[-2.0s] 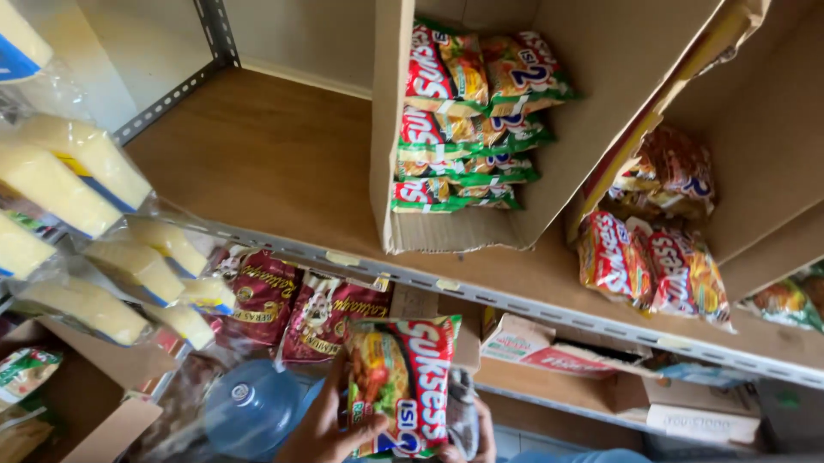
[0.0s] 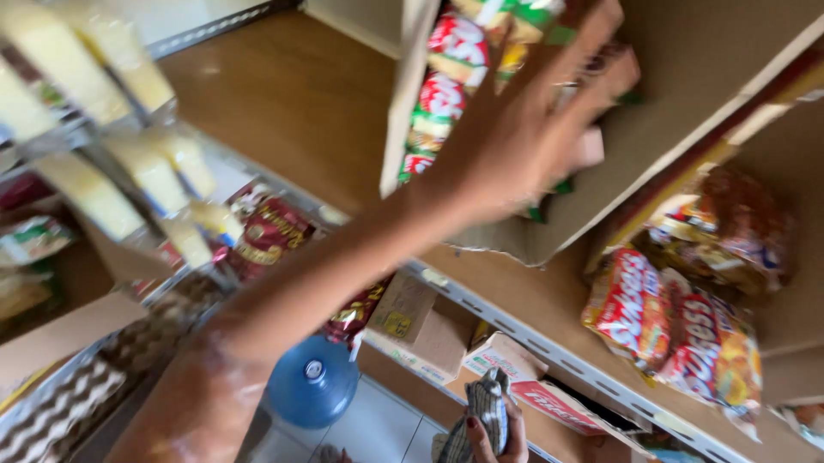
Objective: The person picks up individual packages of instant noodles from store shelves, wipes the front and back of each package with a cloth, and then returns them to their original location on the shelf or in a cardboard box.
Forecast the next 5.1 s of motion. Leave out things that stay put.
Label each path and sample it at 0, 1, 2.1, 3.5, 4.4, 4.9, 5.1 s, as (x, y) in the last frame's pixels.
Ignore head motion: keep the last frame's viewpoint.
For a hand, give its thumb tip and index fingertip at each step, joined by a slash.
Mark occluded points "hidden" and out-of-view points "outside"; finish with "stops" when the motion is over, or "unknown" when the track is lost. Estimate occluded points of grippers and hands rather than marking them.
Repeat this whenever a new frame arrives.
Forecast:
checkered cloth: (479, 414) (183, 412) (222, 396) (419, 425) (433, 424) (463, 430) (485, 414)
green Suksess noodle packet: (35, 239) (35, 239) (39, 307) (428, 359) (447, 366) (428, 394) (413, 406)
left hand: (588, 148)/(630, 60) (37, 293)/(9, 271) (3, 319)/outside (366, 377)/(368, 369) (403, 430)/(397, 404) (384, 440)/(365, 433) (355, 433)/(340, 420)
right hand: (475, 449)/(501, 420) (166, 418)/(164, 374) (210, 385)/(229, 338) (393, 450)/(390, 425) (433, 435)/(440, 418) (459, 449)/(473, 425) (494, 407)/(511, 384)

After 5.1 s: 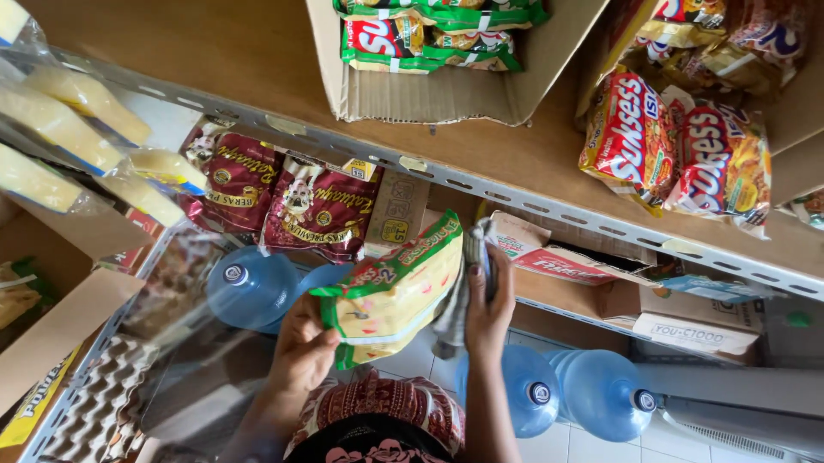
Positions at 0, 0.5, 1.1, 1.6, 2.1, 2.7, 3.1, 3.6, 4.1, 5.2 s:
checkered cloth: (466, 286) (451, 352) (423, 319) (463, 294) (409, 296) (424, 297) (437, 289) (411, 293) (395, 326) (450, 274)
green Suksess noodle packet: (389, 296) (372, 307) (389, 277) (379, 286) (335, 273) (378, 303) (395, 306) (385, 270) (362, 261) (382, 315)
left hand: (336, 333)/(320, 325) (292, 301)/(305, 258) (336, 287)/(374, 282) (342, 270)/(387, 264) (280, 284)/(330, 252) (339, 317)/(381, 294) (369, 316)/(381, 261) (368, 295)/(358, 243) (303, 273)/(349, 254) (355, 322)/(369, 288)
right hand: (474, 277)/(487, 251) (439, 325)/(438, 275) (413, 322)/(427, 301) (454, 298)/(475, 268) (418, 320)/(409, 283) (421, 326)/(421, 292) (443, 299)/(445, 270) (406, 305)/(400, 292) (381, 351)/(371, 342) (432, 283)/(435, 255)

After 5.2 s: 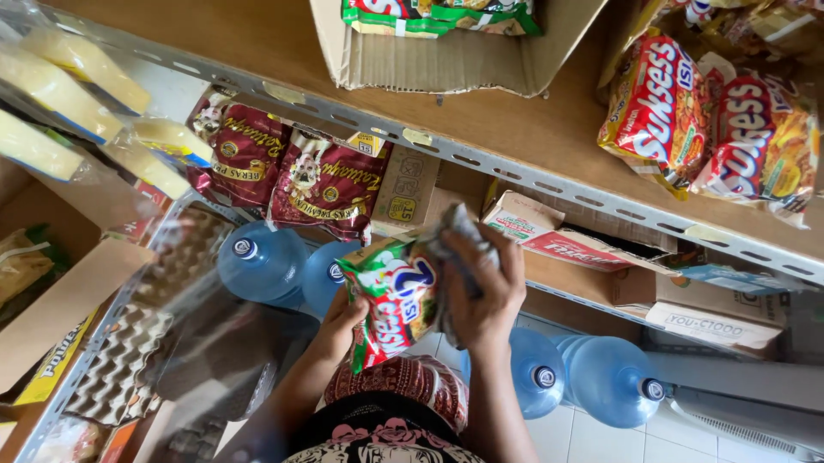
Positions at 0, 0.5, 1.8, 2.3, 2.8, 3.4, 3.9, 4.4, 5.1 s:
checkered cloth: (461, 257) (441, 306) (419, 267) (420, 255) (415, 230) (404, 273) (447, 280) (464, 249) (406, 307)
green Suksess noodle packet: (390, 296) (376, 295) (360, 258) (355, 262) (373, 278) (366, 248) (371, 236) (405, 278) (376, 231)
left hand: (363, 302)/(377, 269) (345, 272)/(376, 264) (328, 255)/(367, 238) (350, 290)/(337, 256) (354, 298)/(341, 263) (343, 284)/(347, 255) (327, 266)/(338, 238) (398, 302)/(385, 260) (348, 270)/(344, 239)
right hand: (442, 266)/(446, 237) (417, 317)/(428, 277) (408, 285)/(404, 260) (411, 274)/(410, 241) (409, 237)/(410, 206) (394, 291)/(396, 260) (444, 279)/(455, 248) (461, 261)/(469, 230) (381, 326)/(382, 302)

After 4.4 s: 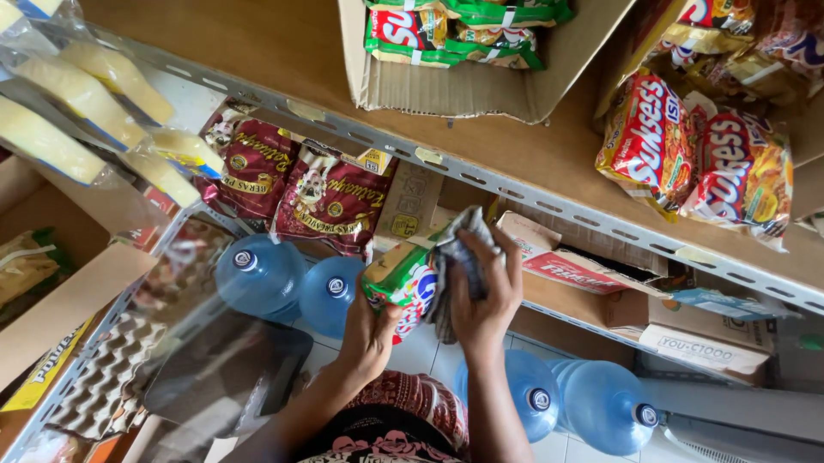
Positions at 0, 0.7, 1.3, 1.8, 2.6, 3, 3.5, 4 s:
checkered cloth: (458, 257) (401, 313) (445, 339) (431, 338) (441, 281) (431, 280) (404, 299) (433, 310)
green Suksess noodle packet: (400, 286) (375, 241) (384, 283) (379, 267) (394, 289) (399, 278) (355, 258) (375, 257)
left hand: (394, 308)/(382, 268) (346, 276)/(343, 248) (359, 291)/(343, 244) (343, 262)/(347, 229) (353, 283)/(382, 254) (386, 298)/(392, 287) (321, 276)/(345, 255) (320, 253)/(326, 234)
right hand: (455, 269)/(463, 239) (376, 332)/(378, 307) (439, 341)/(448, 306) (437, 344)/(430, 317) (434, 296)/(446, 267) (424, 302)/(425, 274) (397, 320)/(395, 286) (418, 309)/(445, 275)

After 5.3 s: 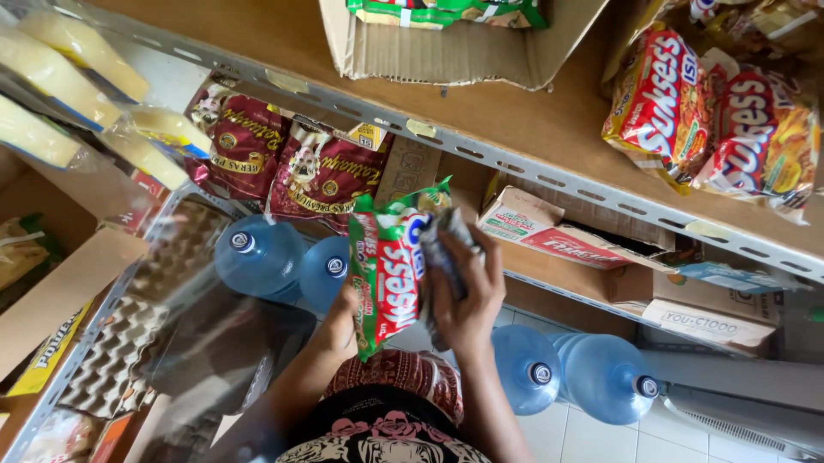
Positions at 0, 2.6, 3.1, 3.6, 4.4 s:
checkered cloth: (448, 257) (484, 296) (430, 294) (212, 343) (247, 323)
green Suksess noodle packet: (23, 253) (23, 253) (23, 253) (23, 253) (48, 262)
right hand: (443, 267)/(452, 232) (477, 293)/(498, 272) (424, 285)/(434, 257) (211, 341)/(181, 312) (243, 326)/(236, 293)

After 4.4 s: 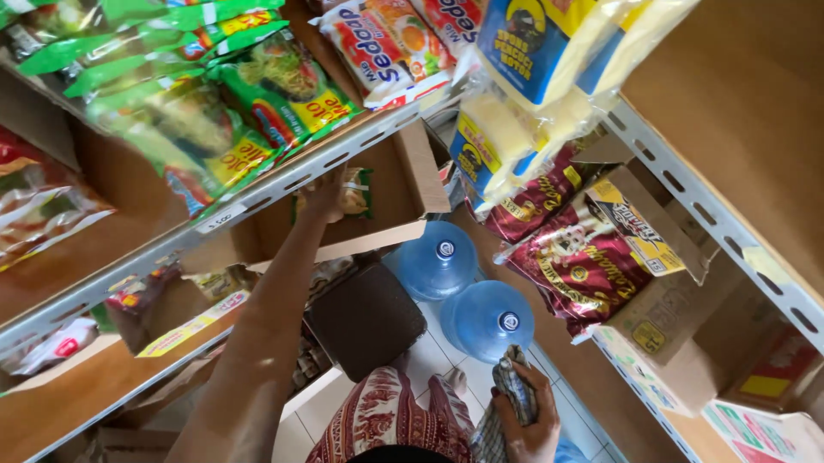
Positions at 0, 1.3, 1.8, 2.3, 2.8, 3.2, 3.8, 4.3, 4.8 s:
checkered cloth: (507, 401) (461, 366) (546, 432) outside outside outside outside outside outside
green Suksess noodle packet: (337, 194) (440, 296) (528, 356) (646, 420) outside outside (618, 389) outside (739, 462)
left hand: (337, 210)/(343, 160) (407, 319)/(428, 333) (499, 348)/(521, 369) (618, 412)/(649, 419) outside outside (582, 399)/(609, 372) (679, 438)/(723, 456) outside/(726, 396)
right hand: (499, 398)/(515, 368) (444, 382)/(459, 352) (515, 432)/(545, 417) outside outside outside outside outside outside

